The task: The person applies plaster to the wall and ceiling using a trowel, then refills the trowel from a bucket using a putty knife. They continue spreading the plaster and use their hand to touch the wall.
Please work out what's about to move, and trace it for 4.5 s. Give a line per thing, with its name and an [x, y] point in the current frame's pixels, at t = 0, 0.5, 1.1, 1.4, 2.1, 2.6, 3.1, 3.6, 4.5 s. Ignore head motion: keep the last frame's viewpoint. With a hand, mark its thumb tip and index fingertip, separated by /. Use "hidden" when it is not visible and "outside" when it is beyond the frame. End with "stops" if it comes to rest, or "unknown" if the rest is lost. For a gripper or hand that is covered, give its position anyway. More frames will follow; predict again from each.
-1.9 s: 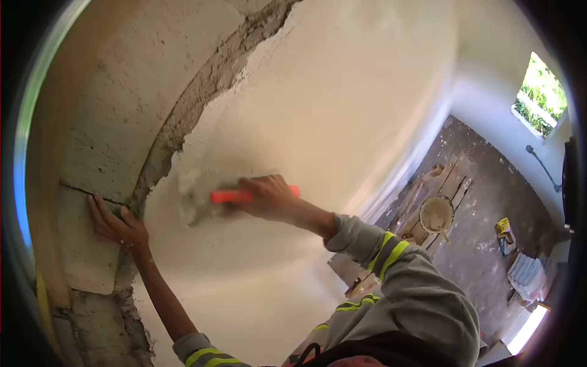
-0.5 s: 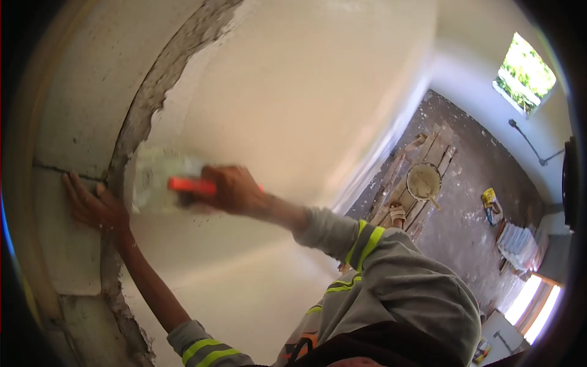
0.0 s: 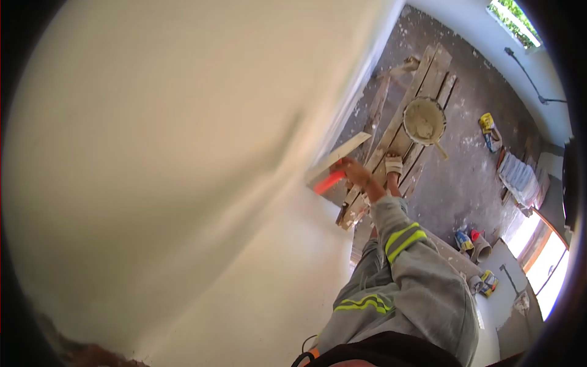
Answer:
red-handled plastering trowel: [337, 167] [285, 216] hidden [388, 278] [373, 174] [389, 159] [393, 133] [396, 128] [395, 142]
wooden-handled putty knife: [434, 140] [434, 140] [434, 140] [434, 140] [434, 140] [427, 132] [434, 119] [428, 130] [428, 139]

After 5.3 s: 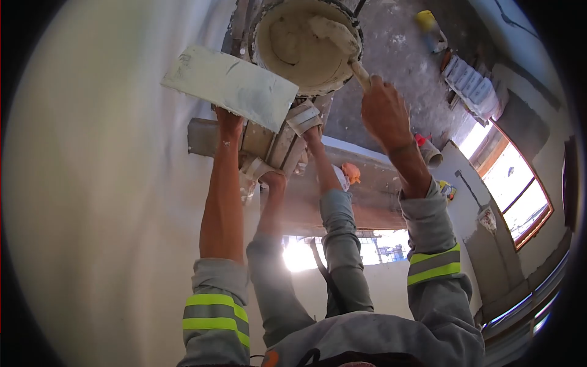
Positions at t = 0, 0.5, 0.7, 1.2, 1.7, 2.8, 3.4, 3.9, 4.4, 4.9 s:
red-handled plastering trowel: [232, 86] [235, 67] [232, 60] [267, 51] [324, 49] [276, 62] [290, 65] [328, 80] [296, 72] [315, 72]
wooden-handled putty knife: [349, 53] [302, 43] [331, 59] [362, 40] [389, 48] [396, 93] [399, 95] [401, 97] [368, 98] [347, 127]
left hand: [250, 95]/[233, 78] [241, 67]/[235, 56] [238, 60]/[230, 49] [275, 59]/[266, 41] [326, 62]/[324, 45] [281, 87]/[282, 64] [288, 90]/[292, 67] [321, 102]/[326, 74] [297, 101]/[300, 78] [313, 92]/[316, 73]
right hand: [367, 96]/[372, 87] [334, 72]/[333, 65] [373, 88]/[368, 74] [394, 77]/[389, 64] [399, 90]/[402, 78] [405, 128]/[407, 107] [412, 124]/[412, 104] [404, 127]/[407, 115] [382, 122]/[386, 113] [352, 135]/[351, 130]

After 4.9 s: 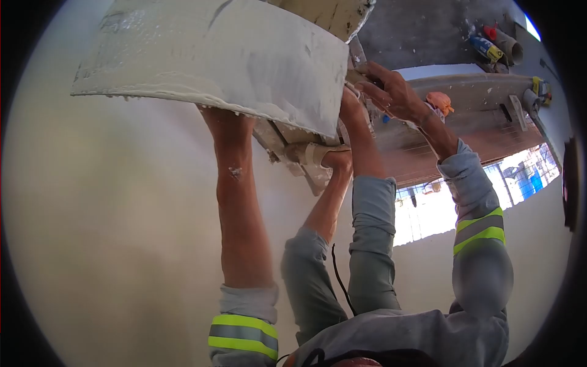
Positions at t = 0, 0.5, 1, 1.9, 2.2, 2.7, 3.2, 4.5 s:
red-handled plastering trowel: [220, 62] [152, 91] [174, 67] [146, 65] [125, 86] [170, 255] outside outside
wooden-handled putty knife: [353, 73] [268, 32] [211, 87] [88, 324] hidden [197, 73] hidden hidden
left hand: [247, 79]/[221, 63] [171, 94]/[158, 84] [213, 61]/[186, 50] [188, 60]/[160, 49] [173, 94]/[150, 80] [199, 284]/[183, 258] outside/[210, 365] [263, 360]/[254, 353]
right hand: [361, 83]/[361, 74] [340, 61]/[339, 53] [326, 217]/[297, 179] outside unknown

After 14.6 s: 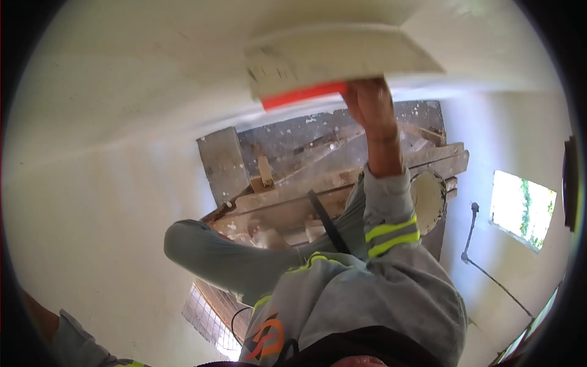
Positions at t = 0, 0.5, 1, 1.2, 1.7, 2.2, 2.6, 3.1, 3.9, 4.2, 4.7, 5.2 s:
red-handled plastering trowel: hidden hidden hidden [277, 121] [224, 81] [280, 12] hidden hidden hidden hidden hidden hidden

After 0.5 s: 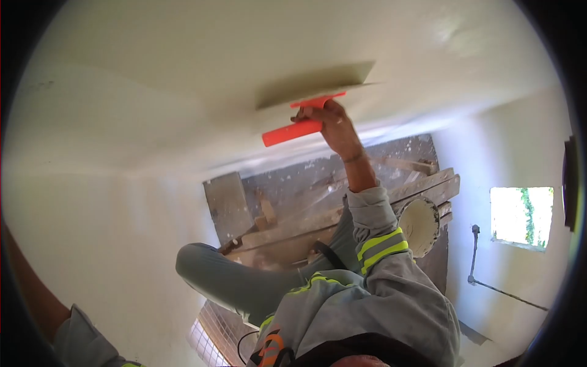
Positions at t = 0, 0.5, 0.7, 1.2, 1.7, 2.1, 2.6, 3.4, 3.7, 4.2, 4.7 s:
red-handled plastering trowel: hidden hidden [283, 157] [243, 126] [291, 89] hidden hidden hidden hidden hidden hidden

